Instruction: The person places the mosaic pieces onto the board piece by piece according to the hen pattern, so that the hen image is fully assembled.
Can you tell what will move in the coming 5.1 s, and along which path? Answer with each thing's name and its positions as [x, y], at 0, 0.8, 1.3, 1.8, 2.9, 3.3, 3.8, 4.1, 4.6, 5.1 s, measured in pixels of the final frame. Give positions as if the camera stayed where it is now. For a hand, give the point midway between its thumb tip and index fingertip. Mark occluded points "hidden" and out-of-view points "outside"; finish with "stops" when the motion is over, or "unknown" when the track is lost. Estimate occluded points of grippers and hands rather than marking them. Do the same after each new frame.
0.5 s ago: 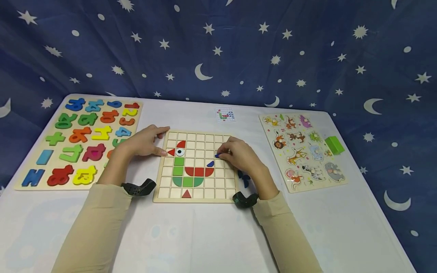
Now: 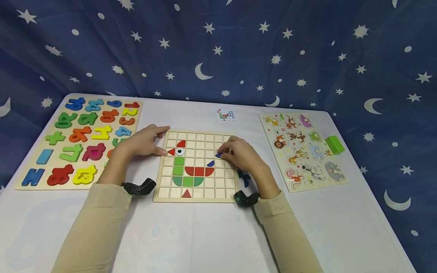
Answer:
blue half-round mosaic piece: hidden hidden hidden [250, 158] [250, 157] [249, 157] [249, 157] [248, 155] [243, 151] [233, 153]
right hand: [218, 154] [220, 154] [237, 153] [250, 160] [249, 159] [248, 158] [248, 157] [248, 156] [243, 151] [233, 151]

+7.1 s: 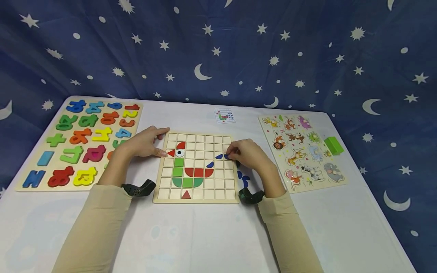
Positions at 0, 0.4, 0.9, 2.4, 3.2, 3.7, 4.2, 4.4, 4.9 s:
blue half-round mosaic piece: [245, 161] [245, 161] [245, 161] [244, 158] [241, 154] [238, 156] [228, 160] [224, 162] [220, 165]
right hand: [228, 155] [229, 157] [239, 156] [242, 157] [241, 153] [237, 156] [229, 156] [224, 158] [220, 162]

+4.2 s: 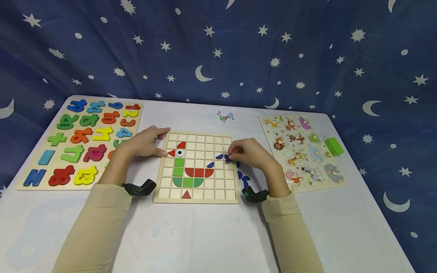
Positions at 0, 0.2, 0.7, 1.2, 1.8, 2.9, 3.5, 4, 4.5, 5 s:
blue half-round mosaic piece: [228, 160] [224, 162] [220, 165] stops
right hand: [229, 157] [225, 159] [220, 163] [220, 164] [220, 165] [237, 160] stops

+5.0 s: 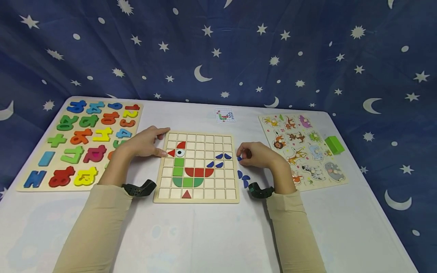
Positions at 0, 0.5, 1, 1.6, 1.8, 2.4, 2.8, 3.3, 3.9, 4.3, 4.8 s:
blue half-round mosaic piece: [240, 159] [240, 159] [232, 161] [227, 164] stops
blue half-round mosaic piece: [240, 174] [240, 174] [240, 174] [240, 174] [240, 174] [240, 174] [240, 174] [241, 172] [241, 165] stops
right hand: [239, 160] [240, 159] [232, 159] [227, 163] [226, 164] [226, 164] [236, 166] [239, 167] [239, 166] stops

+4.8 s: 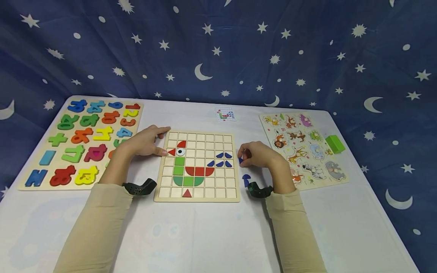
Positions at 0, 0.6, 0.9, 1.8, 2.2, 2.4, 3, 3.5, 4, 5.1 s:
blue half-round mosaic piece: [241, 161] [240, 159] [227, 169] [220, 174] stops
blue half-round mosaic piece: [247, 177] [247, 177] [247, 177] [247, 177] [247, 177] [247, 177] [243, 169] [240, 165] [241, 164] [230, 174]
right hand: [239, 162] [239, 161] [229, 165] [221, 173] [221, 172] [232, 170] [241, 167] [240, 166] [239, 162] [229, 171]

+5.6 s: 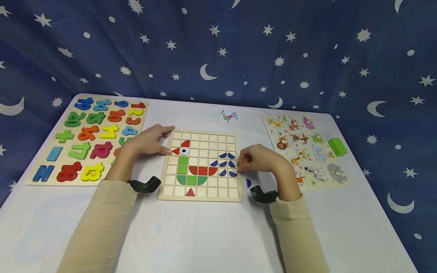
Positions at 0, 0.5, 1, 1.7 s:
blue half-round mosaic piece: [249, 183] [248, 181] [244, 181] [230, 182]
right hand: [239, 170] [245, 184] [244, 183] [232, 182]

